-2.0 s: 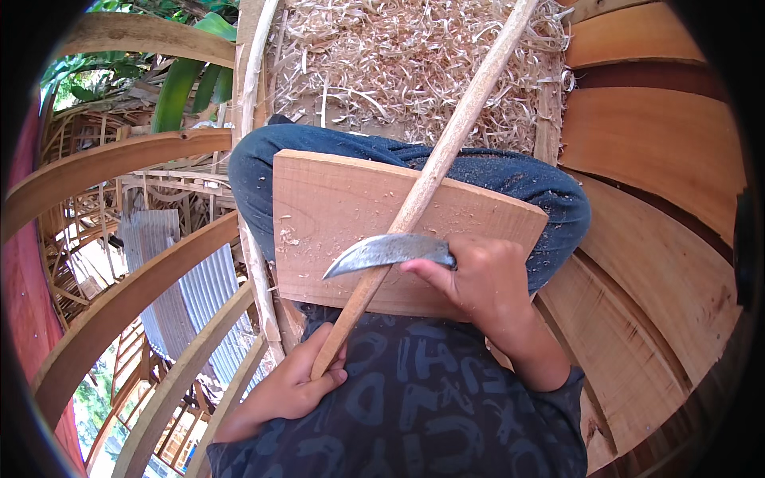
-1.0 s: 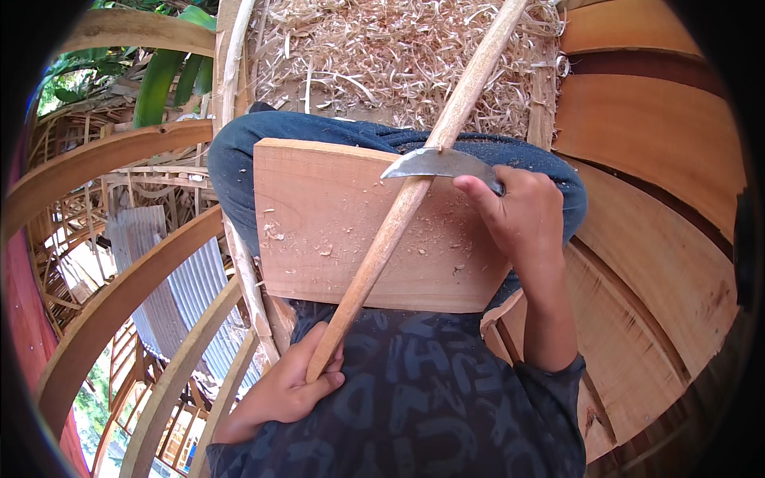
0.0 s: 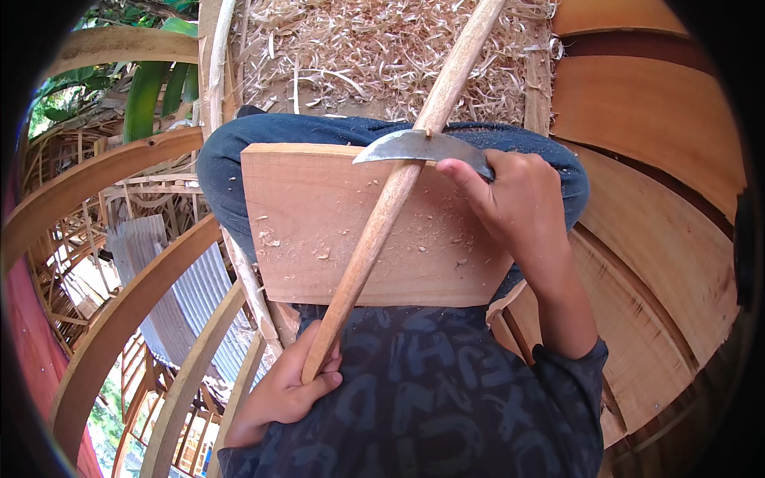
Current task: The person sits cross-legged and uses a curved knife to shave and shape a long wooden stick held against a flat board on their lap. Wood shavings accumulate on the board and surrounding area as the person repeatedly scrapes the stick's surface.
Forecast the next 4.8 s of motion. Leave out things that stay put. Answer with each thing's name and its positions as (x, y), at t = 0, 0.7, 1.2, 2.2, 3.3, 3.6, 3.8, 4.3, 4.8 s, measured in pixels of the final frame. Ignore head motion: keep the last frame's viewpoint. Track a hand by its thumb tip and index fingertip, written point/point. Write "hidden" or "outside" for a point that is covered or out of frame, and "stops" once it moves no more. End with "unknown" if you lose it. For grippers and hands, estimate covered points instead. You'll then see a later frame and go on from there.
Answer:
long wooden stick: (398, 189) (401, 195) (392, 197) (398, 197) (395, 202) (402, 198) (391, 197) (420, 214) (403, 241)
curved knife: (442, 147) (434, 164) (459, 133) (460, 89) (461, 122) (468, 169) (509, 160) (519, 184) (479, 235)
left hand: (342, 385)/(341, 358) (347, 389)/(345, 361) (342, 391)/(340, 360) (339, 393)/(339, 361) (346, 413)/(339, 383) (340, 388)/(332, 360) (335, 369)/(307, 344) (367, 383)/(347, 354) (373, 395)/(347, 351)
right hand: (437, 177)/(499, 188) (417, 205)/(481, 201) (446, 153)/(505, 162) (457, 112)/(508, 142) (456, 145)/(499, 182) (462, 187)/(487, 202) (511, 175)/(519, 216) (512, 201)/(516, 225) (465, 256)/(483, 252)

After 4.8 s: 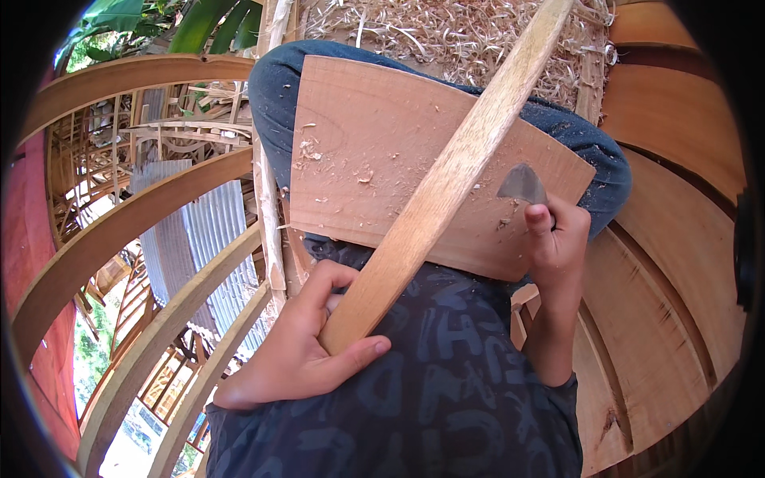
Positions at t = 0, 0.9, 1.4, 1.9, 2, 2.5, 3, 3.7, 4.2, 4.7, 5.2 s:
long wooden stick: (457, 170) (459, 209) (454, 212) (456, 213) (450, 208) (447, 207) (453, 218) (451, 201) (453, 212) (464, 186) (450, 200)
curved knife: (530, 191) (491, 250) (463, 275) (490, 241) (477, 242) (463, 241) (416, 313) (484, 230) (422, 299) (476, 219) (470, 237)
left hand: (387, 345)/(368, 286) (391, 370)/(386, 315) (392, 369)/(383, 314) (390, 373)/(381, 322) (388, 369)/(378, 317) (384, 375)/(374, 313) (383, 382)/(383, 303) (380, 377)/(378, 307) (390, 372)/(386, 320) (383, 377)/(385, 306) (381, 400)/(384, 311)
right hand: (516, 203)/(528, 217) (466, 270)/(531, 267) (435, 301)/(499, 296) (472, 256)/(527, 266) (452, 272)/(512, 281) (447, 272)/(509, 275) (406, 339)/(481, 318) (470, 245)/(525, 255) (413, 315)/(483, 298) (462, 255)/(526, 254) (466, 265)/(524, 266)

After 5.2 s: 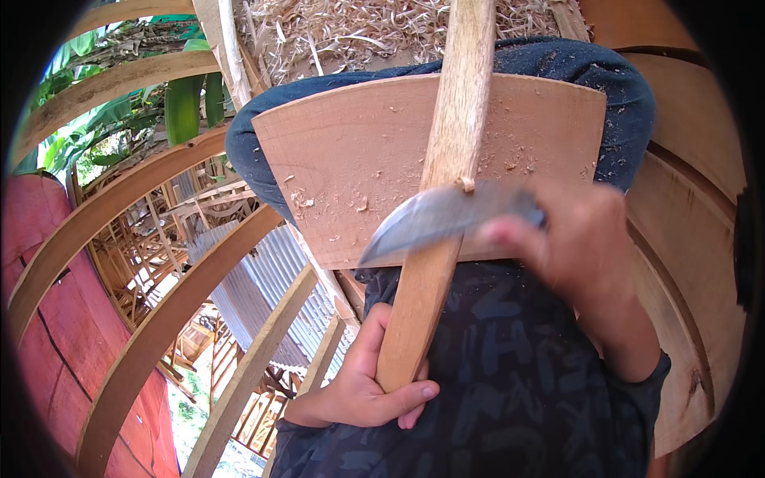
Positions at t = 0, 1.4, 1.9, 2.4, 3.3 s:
long wooden stick: (447, 179) (406, 164) (416, 160) (438, 159) (457, 164)
curved knife: (476, 209) (437, 256) (524, 96) (426, 270) (491, 196)
left hand: (432, 391)/(418, 305) (391, 387)/(372, 323) (393, 391)/(370, 334) (400, 391)/(379, 310) (433, 372)/(421, 306)
right hand: (478, 239)/(546, 219) (500, 310)/(485, 291) (536, 157)/(521, 147) (479, 281)/(486, 268) (493, 217)/(555, 211)

